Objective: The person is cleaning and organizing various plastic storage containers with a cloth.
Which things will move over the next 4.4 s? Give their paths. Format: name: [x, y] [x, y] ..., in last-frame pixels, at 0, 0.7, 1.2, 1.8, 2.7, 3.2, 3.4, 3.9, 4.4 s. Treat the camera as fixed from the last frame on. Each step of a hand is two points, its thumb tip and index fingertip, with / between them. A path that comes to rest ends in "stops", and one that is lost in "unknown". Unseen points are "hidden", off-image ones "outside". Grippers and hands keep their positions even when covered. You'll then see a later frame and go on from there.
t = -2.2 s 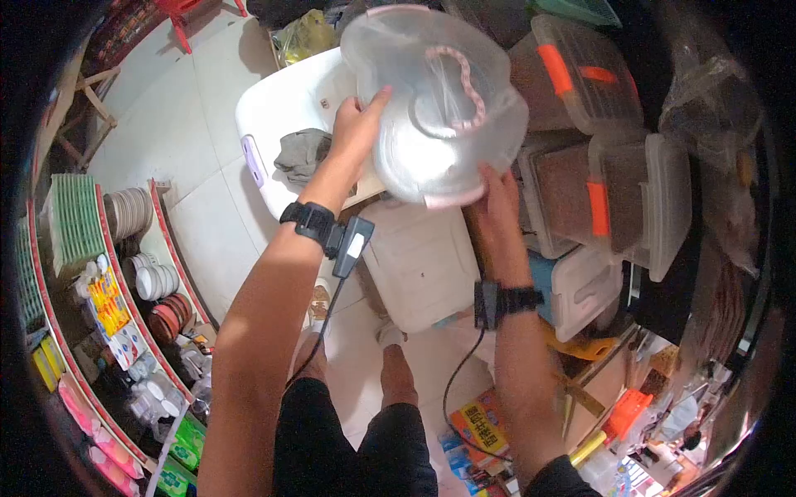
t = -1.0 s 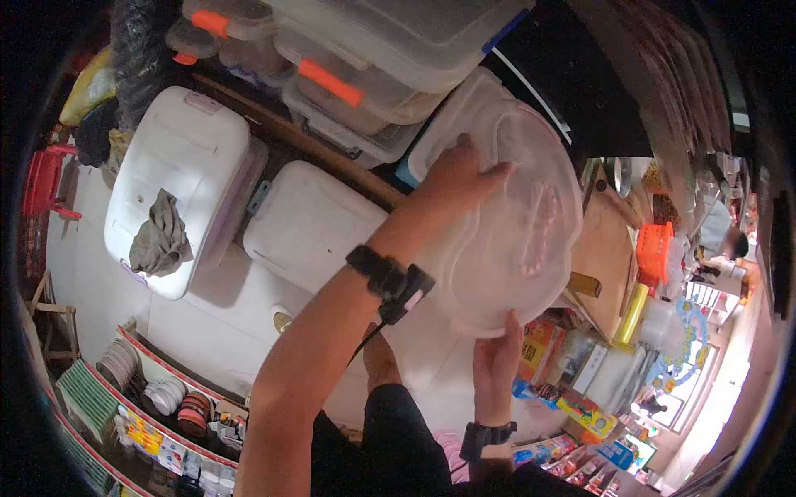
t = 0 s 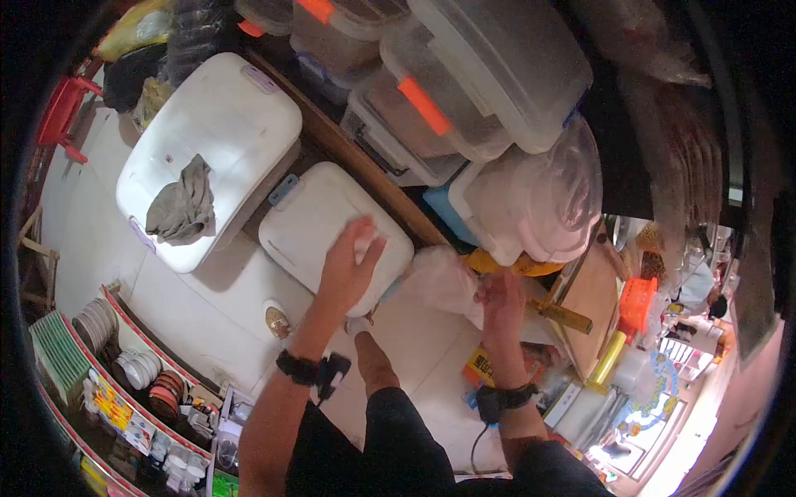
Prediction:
small clear box with blue latches: [510, 68] [478, 186] [346, 283] [387, 268] [375, 269] stops
clear box with orange handle and latches: [448, 97] [448, 97] [448, 97] [448, 97] [471, 74] [451, 103] [439, 123] [313, 233] [229, 127]
left hand: [383, 241]/[369, 219] [407, 274]/[364, 203] [326, 333]/[310, 299] [351, 288]/[346, 258] [414, 57]/[397, 59] [354, 93]/[354, 113] [366, 56]/[362, 84] [209, 224]/[226, 242] [158, 171]/[169, 168]
right hand: [521, 274]/[501, 269] [521, 277]/[539, 242] [382, 317]/[388, 289] [388, 307]/[399, 301] [504, 129]/[500, 127] [484, 186]/[494, 180] [475, 205]/[482, 205] [384, 320]/[401, 299] [307, 131]/[314, 141]

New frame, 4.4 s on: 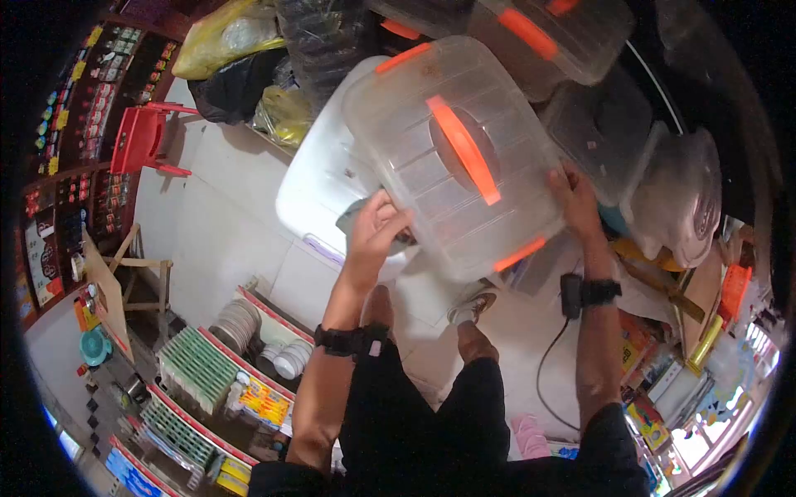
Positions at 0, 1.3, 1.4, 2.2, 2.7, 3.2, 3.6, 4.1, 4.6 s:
clear box with orange handle and latches: [454, 155] [400, 134] [399, 132] [411, 151] [420, 157] [431, 154] [424, 149] [399, 136] [398, 119]
gray cloth: [356, 220] [379, 74] [391, 71] [331, 100] [406, 171] [288, 151] [351, 166] [455, 196] [463, 173]
left hand: [407, 215]/[410, 207] [383, 126]/[376, 76] [393, 115]/[392, 70] [325, 131]/[321, 92] [377, 186]/[378, 161] [288, 140]/[261, 131] [371, 188]/[339, 158] [462, 254]/[456, 194] [379, 168]/[388, 155]
right hand: [547, 172]/[542, 174] [503, 136]/[529, 135] [504, 127]/[528, 128] [504, 126]/[523, 130] [503, 127]/[528, 135] [501, 126]/[527, 133] [498, 121]/[525, 131] [524, 152]/[521, 149] [456, 211]/[477, 174]

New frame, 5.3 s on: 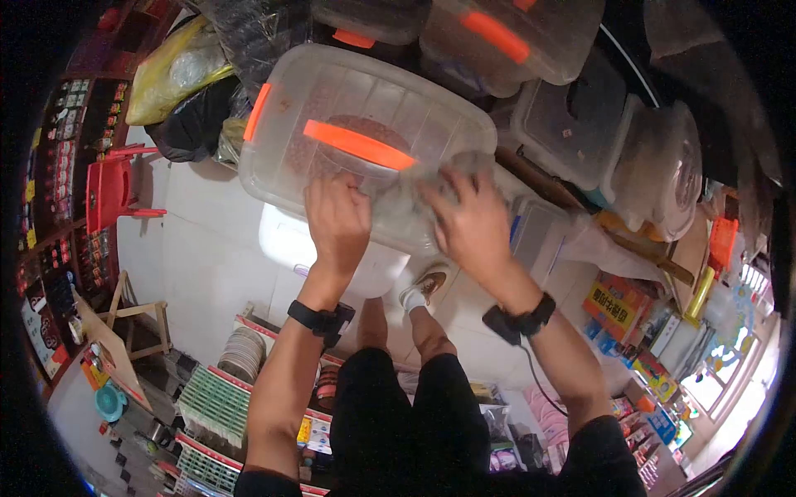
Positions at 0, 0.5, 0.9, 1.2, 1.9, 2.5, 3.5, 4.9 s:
clear box with orange handle and latches: [367, 143] [348, 142] [337, 141] [328, 144] [330, 130] [327, 138] [322, 142] [303, 142]
gray cloth: [423, 199] [428, 196] [400, 104] [394, 198] [355, 150] [316, 88] [279, 102] [280, 106]
left hand: [352, 192]/[353, 183] [339, 197]/[327, 185] [321, 202]/[305, 179] [275, 219]/[271, 195] [209, 123]/[215, 117] [256, 106]/[256, 92] [257, 122]/[251, 95] [236, 111]/[249, 101]
right hand: [448, 203]/[433, 169] [394, 243]/[375, 220] [411, 134]/[398, 104] [359, 227]/[339, 207] [294, 204]/[272, 189] [320, 101]/[314, 83] [302, 105]/[289, 80] [289, 129]/[277, 117]

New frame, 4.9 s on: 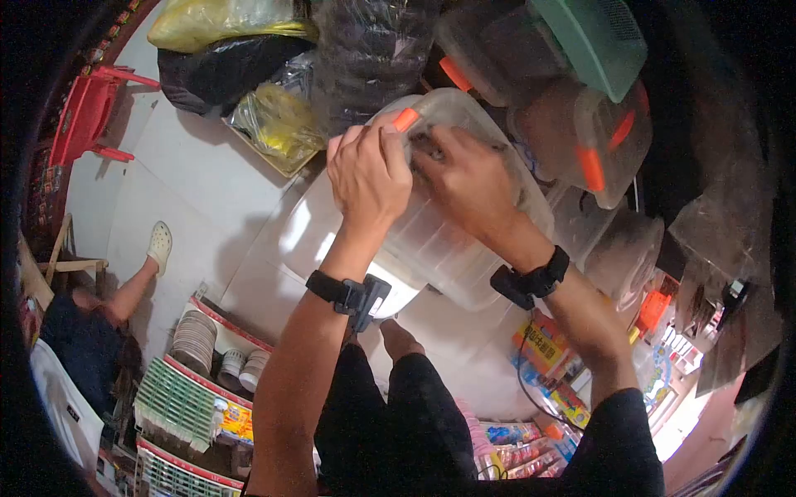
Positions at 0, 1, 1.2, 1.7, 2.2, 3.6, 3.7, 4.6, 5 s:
clear box with orange handle and latches: [448, 199] [458, 207] [470, 207] [477, 212] [479, 215] [493, 233] [494, 230] [483, 234] [485, 239]
gray cloth: [433, 147] [472, 188] [463, 130] [516, 226] [513, 164] [476, 280] [484, 275] [488, 214] [487, 280]
left hand: [394, 129]/[397, 118] [404, 133]/[398, 124] [407, 131]/[398, 122] [408, 129]/[395, 119] [409, 129]/[397, 119] [411, 130]/[395, 118] [410, 130]/[395, 118] [413, 133]/[397, 128] [415, 137]/[397, 127]
right hand: [434, 177]/[426, 157] [489, 198]/[485, 169] [456, 154]/[451, 116] [524, 256]/[527, 229] [518, 175]/[528, 150] [491, 310]/[490, 286] [503, 296]/[501, 273] [509, 245]/[502, 227] [505, 302]/[497, 285]

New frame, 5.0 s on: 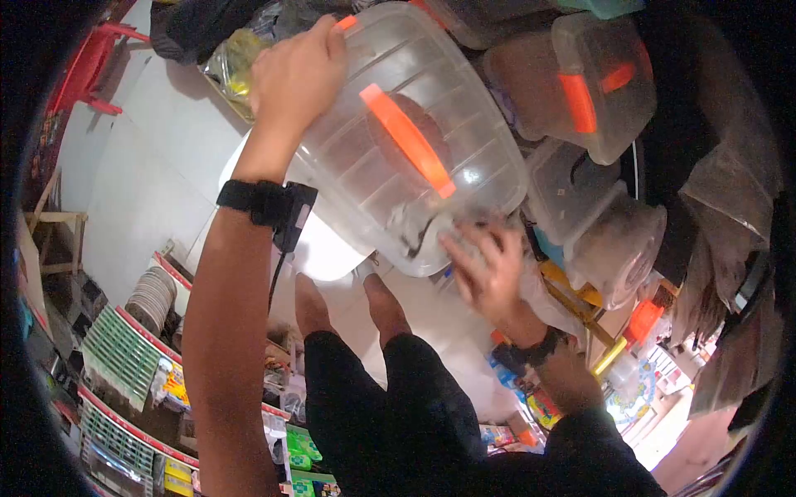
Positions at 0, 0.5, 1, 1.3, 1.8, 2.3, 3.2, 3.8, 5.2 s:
clear box with orange handle and latches: [408, 139] [353, 152] [324, 154] [303, 156] [303, 147] [409, 138] [401, 146] [390, 136] [392, 151]
gray cloth: [435, 230] [335, 210] [387, 257] [319, 216] [211, 141] [249, 113] [329, 93] [409, 215] [370, 299]
left hand: [337, 34]/[327, 33] [327, 22]/[332, 16] [334, 42]/[331, 21] [327, 39]/[327, 18] [208, 130]/[205, 98] [334, 173]/[268, 106] [347, 152]/[343, 94] [433, 268]/[455, 236] [343, 314]/[349, 291]
right hand: [460, 264]/[447, 235] [340, 233]/[310, 205] [390, 290]/[363, 257] [326, 236]/[306, 200] [244, 166]/[228, 123] [492, 197]/[536, 189] [493, 188]/[525, 187] [506, 185]/[524, 172] [481, 193]/[509, 175]

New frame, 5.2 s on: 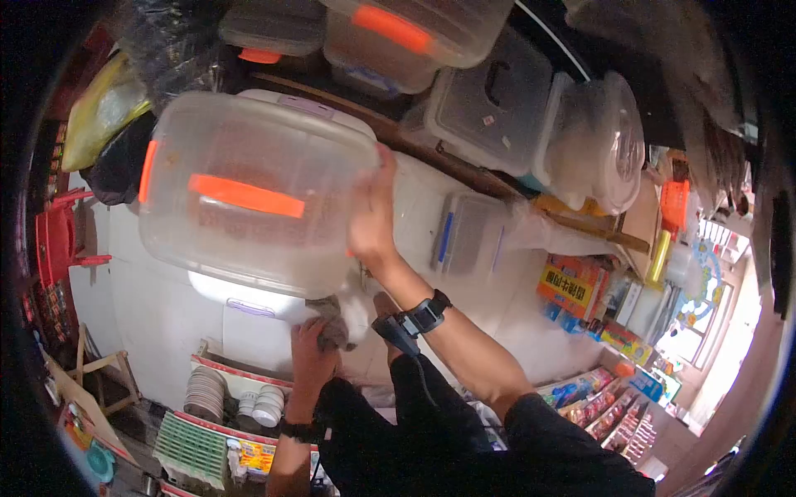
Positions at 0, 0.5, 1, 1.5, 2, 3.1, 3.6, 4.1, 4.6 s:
clear box with orange handle and latches: [259, 195] [245, 219] [238, 214] [282, 136] [293, 144] stops
gray cloth: [333, 323] [369, 278] [306, 328] [341, 297] [374, 267] [234, 239] stops
clear box with black handle: [485, 102] [485, 102] [485, 102] [485, 102] [487, 103] [482, 124] [467, 184] [442, 259] [438, 347]
left hand: [328, 344]/[324, 322] [364, 304]/[357, 283] [284, 319]/[273, 305] [332, 250]/[307, 228] [379, 284]/[370, 257] [256, 244]/[222, 234] [376, 261]/[372, 253] [413, 272]/[396, 278] [417, 408]/[410, 401]
right hand: [353, 180]/[379, 143] [324, 242]/[334, 214] [332, 204]/[334, 202] [391, 85]/[390, 81] [503, 141]/[483, 136] [502, 175]/[486, 170] [473, 256]/[463, 248] [466, 333]/[467, 321] [500, 394]/[495, 380]

